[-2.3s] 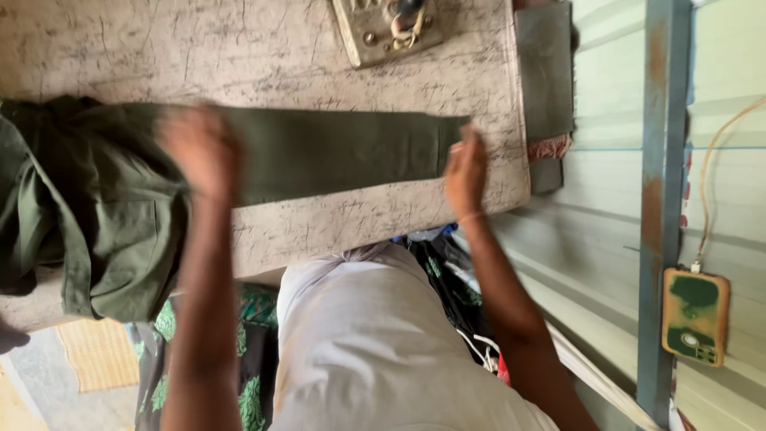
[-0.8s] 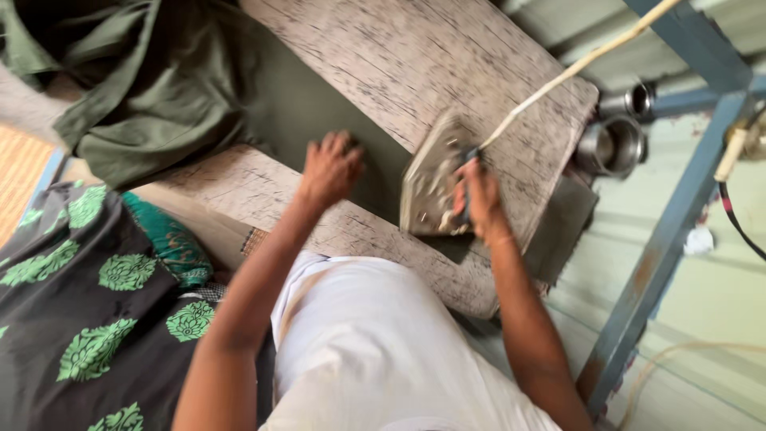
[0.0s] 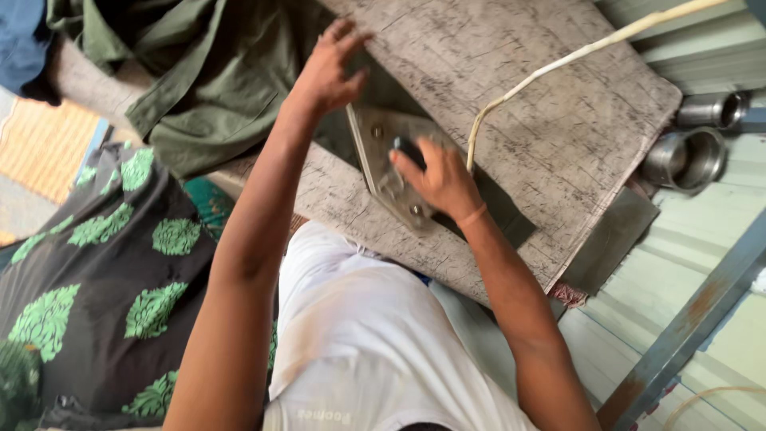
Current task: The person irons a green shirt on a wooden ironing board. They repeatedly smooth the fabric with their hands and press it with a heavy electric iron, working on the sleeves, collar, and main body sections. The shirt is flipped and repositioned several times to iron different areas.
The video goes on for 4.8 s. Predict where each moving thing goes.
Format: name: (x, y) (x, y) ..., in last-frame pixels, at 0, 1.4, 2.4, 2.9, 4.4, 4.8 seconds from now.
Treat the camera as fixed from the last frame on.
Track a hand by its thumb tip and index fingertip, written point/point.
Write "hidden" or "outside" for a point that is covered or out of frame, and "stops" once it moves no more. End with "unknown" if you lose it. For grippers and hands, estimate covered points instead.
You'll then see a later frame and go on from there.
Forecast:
olive green shirt: (239, 72) (239, 72) (239, 72) (239, 72) (239, 72) (297, 132)
heavy metal electric iron with black handle: (405, 168) (485, 240) (517, 266) (526, 321) (616, 268) (616, 268)
left hand: (361, 81)/(370, 37) (302, 181)/(298, 180) (476, 222)/(468, 179) (471, 222)/(464, 184) (386, 199)/(383, 174) (371, 243)/(379, 218)
right hand: (396, 159)/(417, 163) (503, 240)/(495, 240) (563, 270)/(538, 281) (581, 355)/(552, 344) outside (482, 294)/(482, 303)

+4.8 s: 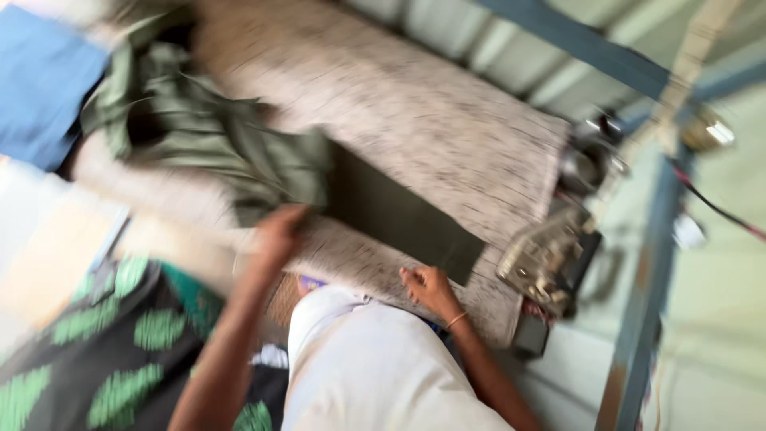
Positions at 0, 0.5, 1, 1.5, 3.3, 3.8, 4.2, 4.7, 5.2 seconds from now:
olive green shirt: (245, 156) (293, 178) (254, 141) (274, 164) (300, 89) (312, 87) (321, 94) (298, 98) (321, 141)
left hand: (297, 228)/(302, 202) (245, 181)/(249, 146) (275, 195)/(273, 184) (221, 212)/(236, 191) outside (211, 174)/(210, 173) (218, 178)/(207, 181) (244, 184)/(261, 190) (206, 234)/(220, 230)
right hand: (403, 268)/(409, 281) (379, 270)/(391, 282) (264, 220)/(285, 180) (338, 190)/(329, 187) unknown

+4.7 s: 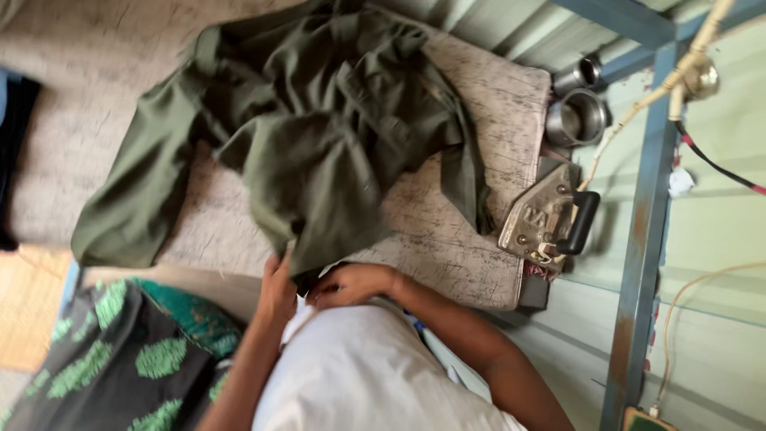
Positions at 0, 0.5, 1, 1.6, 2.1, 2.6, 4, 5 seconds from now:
olive green shirt: (311, 132) (346, 172) (339, 195) (365, 203) (407, 193) (140, 38) (316, 137) (230, 120)
left hand: (289, 244)/(303, 242) (267, 305)/(275, 294) (288, 331)/(295, 320) (325, 338)/(311, 346) (111, 297)/(124, 277) outside (138, 121)/(136, 125) (34, 173)/(29, 179)
right hand: (323, 297)/(322, 292) (532, 156)/(518, 155) (461, 290)/(459, 280) (538, 227)/(533, 223) outside unknown

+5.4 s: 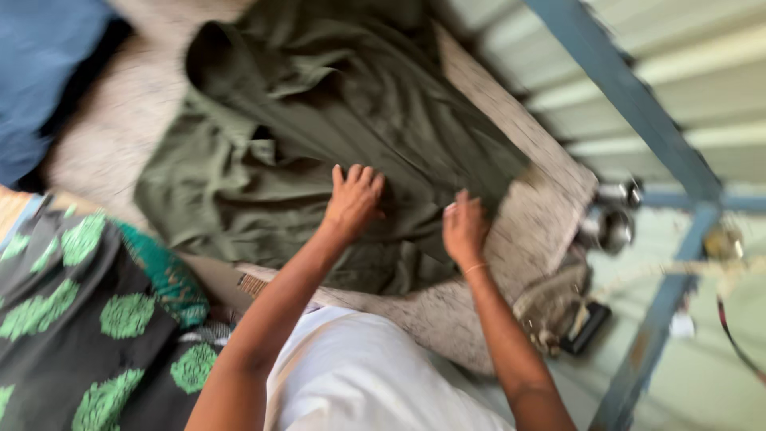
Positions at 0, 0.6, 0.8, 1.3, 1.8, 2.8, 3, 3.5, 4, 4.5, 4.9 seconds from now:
olive green shirt: (329, 150) (336, 139) (351, 158) (382, 187) (385, 189) (361, 171) (361, 171) (361, 171) (361, 171) (361, 171) (397, 178)
heavy metal electric iron with black handle: (560, 311) (560, 311) (560, 311) (560, 311) (560, 311) (555, 299) (538, 296) (470, 304) (425, 255) (369, 199) (337, 172)
left hand: (382, 208)/(378, 180) (468, 326)/(455, 303) (463, 333)/(459, 328) (511, 361)/(510, 351) (405, 218)/(389, 190) (414, 262)/(417, 223) (414, 261)/(417, 222) (408, 237)/(408, 215) (443, 188)/(437, 167) (266, 94)/(246, 45) (232, 97)/(219, 89)
right hand: (451, 207)/(463, 185) (539, 194)/(546, 195) (549, 172)/(557, 178) (575, 184)/(585, 185) (494, 339)/(499, 334) (639, 325)/(617, 323) (626, 318)/(604, 317) (526, 329)/(524, 332) (448, 253)/(457, 256) (349, 194)/(375, 187) (297, 150)/(329, 150)

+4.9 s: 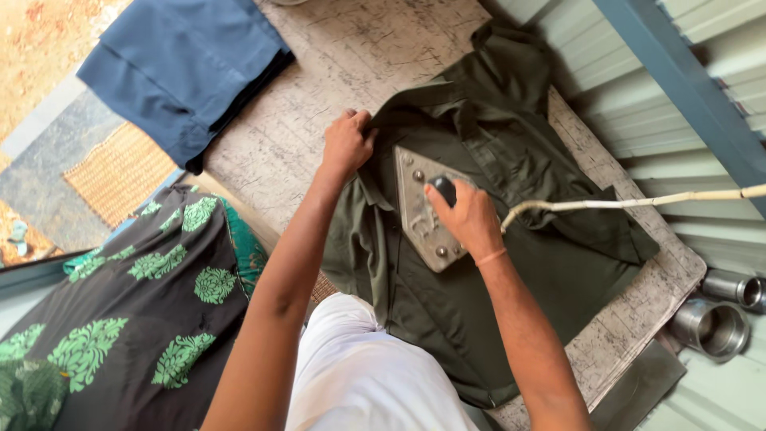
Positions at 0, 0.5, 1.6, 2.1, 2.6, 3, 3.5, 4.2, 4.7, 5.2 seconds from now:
olive green shirt: (485, 227) (459, 238) (459, 238) (459, 238) (459, 238) (459, 238) (459, 238) (441, 223) (454, 232) (475, 238)
heavy metal electric iron with black handle: (433, 210) (429, 205) (538, 329) (567, 307) (577, 371) (590, 352) (624, 301) (626, 323) stops
left hand: (374, 131)/(365, 121) (358, 319)/(344, 302) (448, 389)/(444, 367) (507, 395)/(511, 390) (527, 298)/(542, 282) (588, 245)/(616, 220) (335, 323)/(317, 311) (199, 365)/(191, 364) (349, 228)/(354, 215) (441, 198)/(432, 180)
right hand: (427, 190)/(451, 195) (433, 181)/(436, 153) (552, 306)/(558, 288) (591, 292)/(596, 272) (588, 377)/(596, 370) (621, 349)/(618, 357) (599, 314)/(634, 308) (420, 369)/(426, 359) (462, 349)/(475, 347) (528, 352)/(536, 348)

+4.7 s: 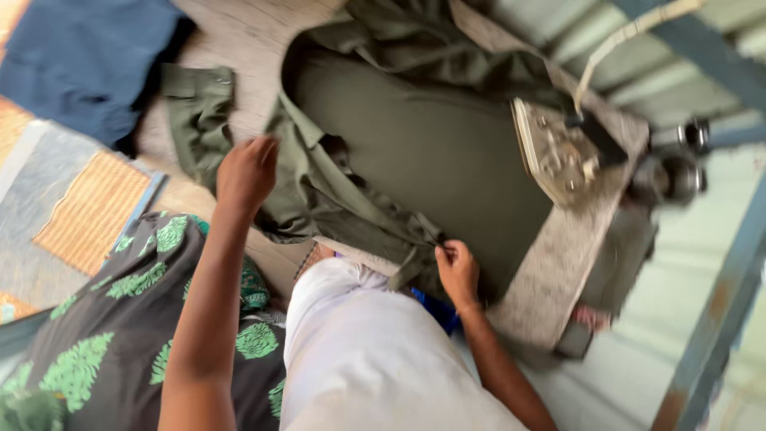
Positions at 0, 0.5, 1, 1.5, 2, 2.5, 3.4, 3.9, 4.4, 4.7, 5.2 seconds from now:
olive green shirt: (395, 144) (422, 146) (421, 164) (395, 171) (394, 177) (402, 189) (420, 194) (412, 158) (406, 155) (404, 163) (421, 163)
left hand: (273, 148)/(274, 135) (365, 110)/(351, 96) (360, 114)/(348, 107) (339, 270)/(340, 260) (334, 256)/(339, 252) (356, 259)/(357, 257) (383, 255)/(377, 253) (291, 169)/(289, 148) (298, 105)/(276, 85) (274, 146)/(260, 151) (390, 141)/(385, 122)
right hand: (438, 245)/(451, 240) (495, 219)/(504, 216) (574, 231)/(580, 229) (507, 299)/(504, 306) (506, 305)/(504, 311) (523, 306)/(525, 305) (466, 278)/(469, 274) (385, 225)/(402, 195) (381, 221)/(398, 193) (350, 223)/(361, 192) (367, 222)/(377, 189)

